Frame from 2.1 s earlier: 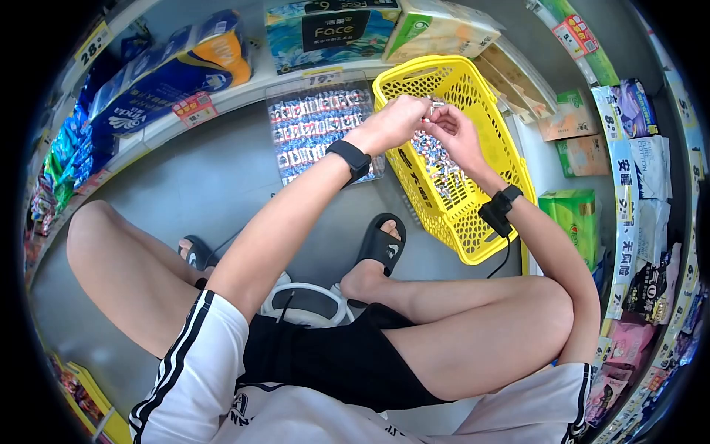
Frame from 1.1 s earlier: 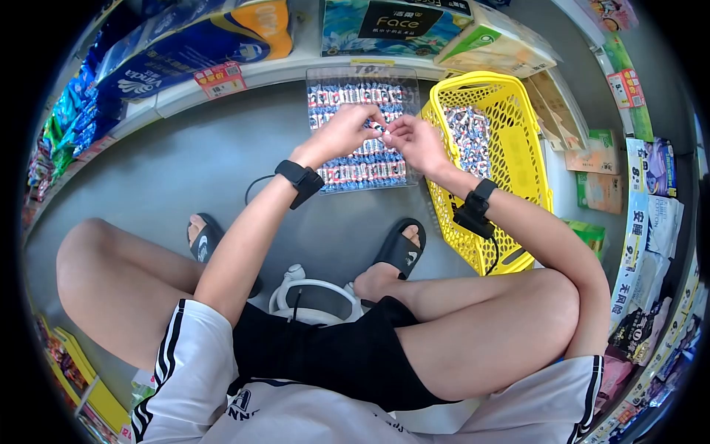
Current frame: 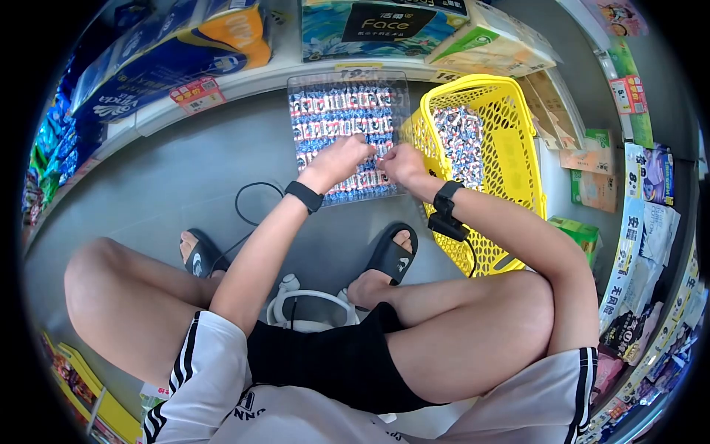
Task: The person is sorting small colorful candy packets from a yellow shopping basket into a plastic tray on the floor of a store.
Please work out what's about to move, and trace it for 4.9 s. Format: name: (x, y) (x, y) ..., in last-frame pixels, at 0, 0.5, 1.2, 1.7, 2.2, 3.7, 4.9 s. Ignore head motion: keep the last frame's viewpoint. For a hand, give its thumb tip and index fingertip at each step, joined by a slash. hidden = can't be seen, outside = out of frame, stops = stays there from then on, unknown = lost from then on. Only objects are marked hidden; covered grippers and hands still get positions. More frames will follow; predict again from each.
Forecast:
left hand: (356, 156)/(369, 146) (357, 153)/(373, 142) (356, 156)/(370, 145) (358, 156)/(370, 143) (355, 157)/(366, 146) (374, 168)/(374, 159) (361, 164)/(371, 159)
right hand: (374, 163)/(383, 163) (376, 154)/(381, 152) (372, 156)/(372, 151) (371, 157)/(377, 154) (372, 155)/(378, 154) (378, 174)/(381, 167) (380, 157)/(385, 158)

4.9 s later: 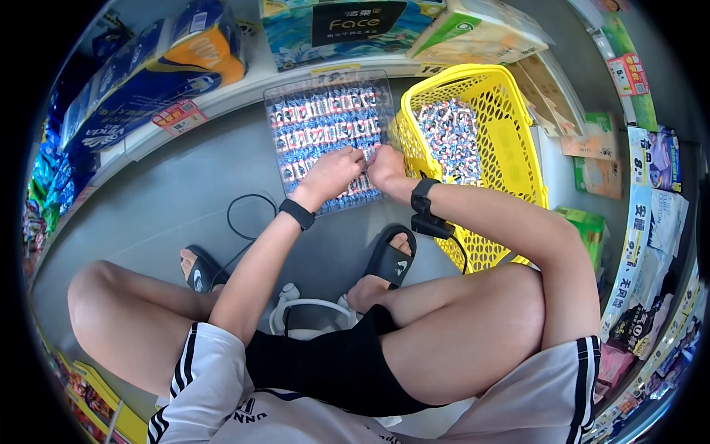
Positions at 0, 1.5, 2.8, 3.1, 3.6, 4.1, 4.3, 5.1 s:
left hand: (347, 171)/(357, 165) (345, 180)/(351, 171) (347, 179)/(359, 163) (346, 180)/(359, 162) (342, 192)/(348, 162) (338, 196)/(317, 166) (338, 195)/(314, 166) (332, 190)/(307, 168)
right hand: (368, 160)/(374, 160) (367, 161)/(367, 149) (363, 159)/(363, 144) (362, 159)/(365, 146) (370, 164)/(371, 159) (373, 164)/(365, 152) stops

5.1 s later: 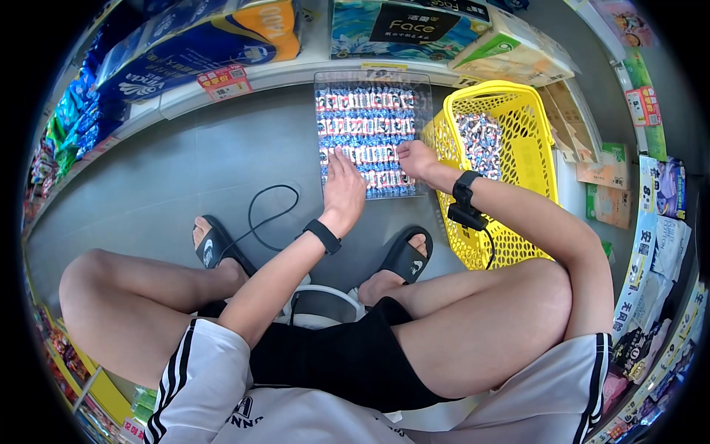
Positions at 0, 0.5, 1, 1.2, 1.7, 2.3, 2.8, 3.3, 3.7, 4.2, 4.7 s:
left hand: (363, 179)/(343, 154) (362, 178)/(344, 155) (364, 176)/(356, 152) (368, 178)/(372, 155) (391, 189)/(392, 180) (474, 191)/(475, 184) (489, 186)/(485, 183) (477, 192)/(478, 186) (473, 198)/(466, 191) (463, 197)/(456, 194) (473, 197)/(466, 190)
right hand: (402, 157)/(397, 151) (404, 158)/(399, 151) (407, 159)/(401, 150) (403, 160)/(399, 153) (406, 159)/(397, 153) (499, 152)/(492, 146) (482, 206)/(475, 193) (474, 214)/(459, 199) (467, 218)/(461, 210) (458, 223)/(452, 219) (469, 218)/(460, 209)

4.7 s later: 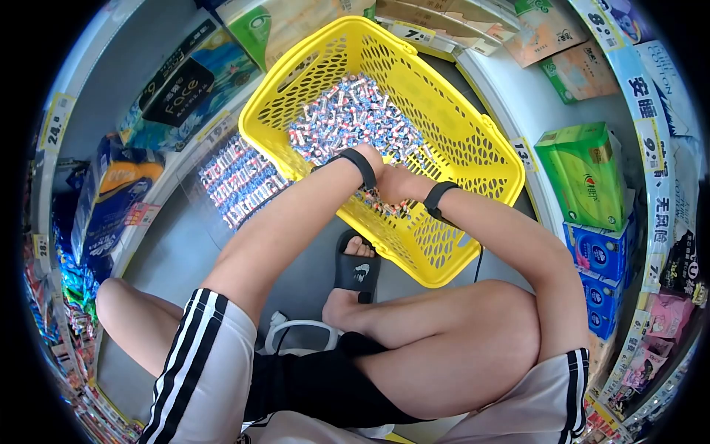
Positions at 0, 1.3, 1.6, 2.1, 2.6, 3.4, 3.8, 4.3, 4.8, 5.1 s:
blue and white wrapped candy: hidden (341, 177) (299, 191) (253, 205) (255, 209) (266, 210) (278, 197) (277, 183) stops
left hand: (372, 174)/(365, 170) (328, 176)/(331, 169) (283, 194)/(273, 177) (241, 211)/(237, 204) (242, 216)/(235, 209) (256, 214)/(256, 205) (252, 206)/(254, 185) (262, 207)/(265, 186) stops
right hand: (387, 196)/(377, 191) (345, 179)/(341, 168) (310, 190)/(309, 178) (261, 198)/(268, 193) (260, 204)/(266, 209) (269, 220)/(278, 214) (284, 196)/(292, 193) (286, 188)/(292, 182) (282, 194)/(283, 178) (283, 192)/(285, 180)

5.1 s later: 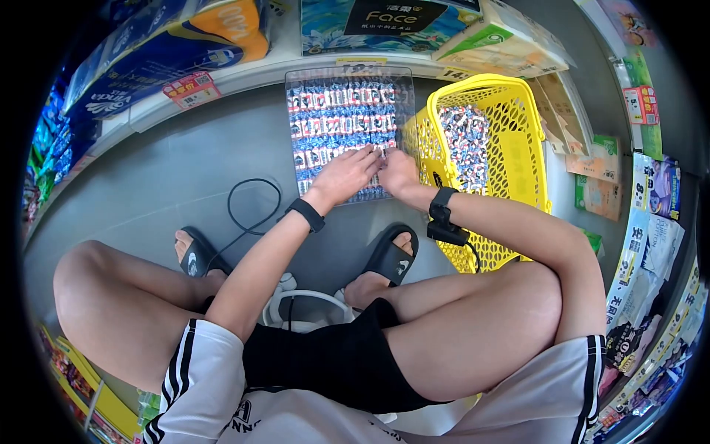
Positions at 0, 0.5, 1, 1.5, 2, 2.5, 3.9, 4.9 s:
left hand: (365, 173)/(377, 155) (363, 172)/(378, 155) (360, 177)/(377, 158) (369, 185)/(383, 174) (436, 207)/(441, 199) (475, 202)/(478, 191) (464, 185)/(459, 180) (460, 173)/(460, 165)
right hand: (383, 166)/(385, 155) (383, 169)/(383, 155) (382, 172)/(383, 161) (389, 184)/(393, 176) (455, 197)/(450, 196) (482, 190)/(477, 186) (472, 195)/(466, 179) (466, 195)/(465, 185)

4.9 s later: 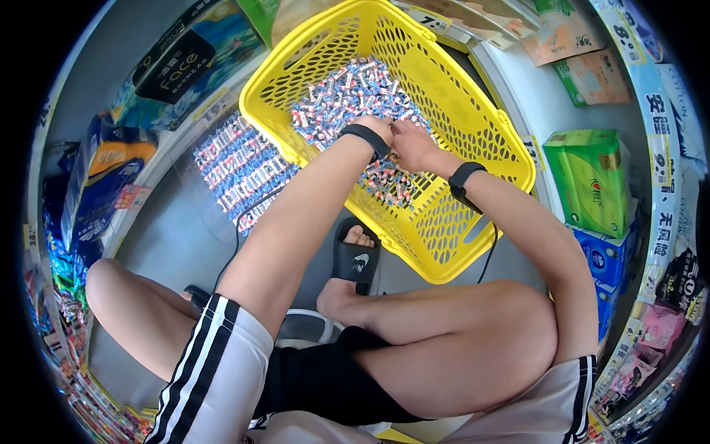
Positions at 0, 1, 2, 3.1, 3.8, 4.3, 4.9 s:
blue and white wrapped candy: hidden (387, 134) (269, 170) (251, 206) (261, 216) (251, 205) (271, 168)
left hand: (381, 135)/(382, 126) (357, 149)/(358, 147) (259, 174)/(246, 161) (242, 215)/(233, 206) (252, 215)/(247, 207) (248, 199)/(240, 192) (250, 183)/(262, 165)
right hand: (399, 156)/(395, 145) (379, 136)/(379, 126) (277, 168)/(275, 149) (255, 194)/(259, 198) (273, 216)/(277, 208) (265, 211)/(258, 207) (283, 182)/(282, 181)

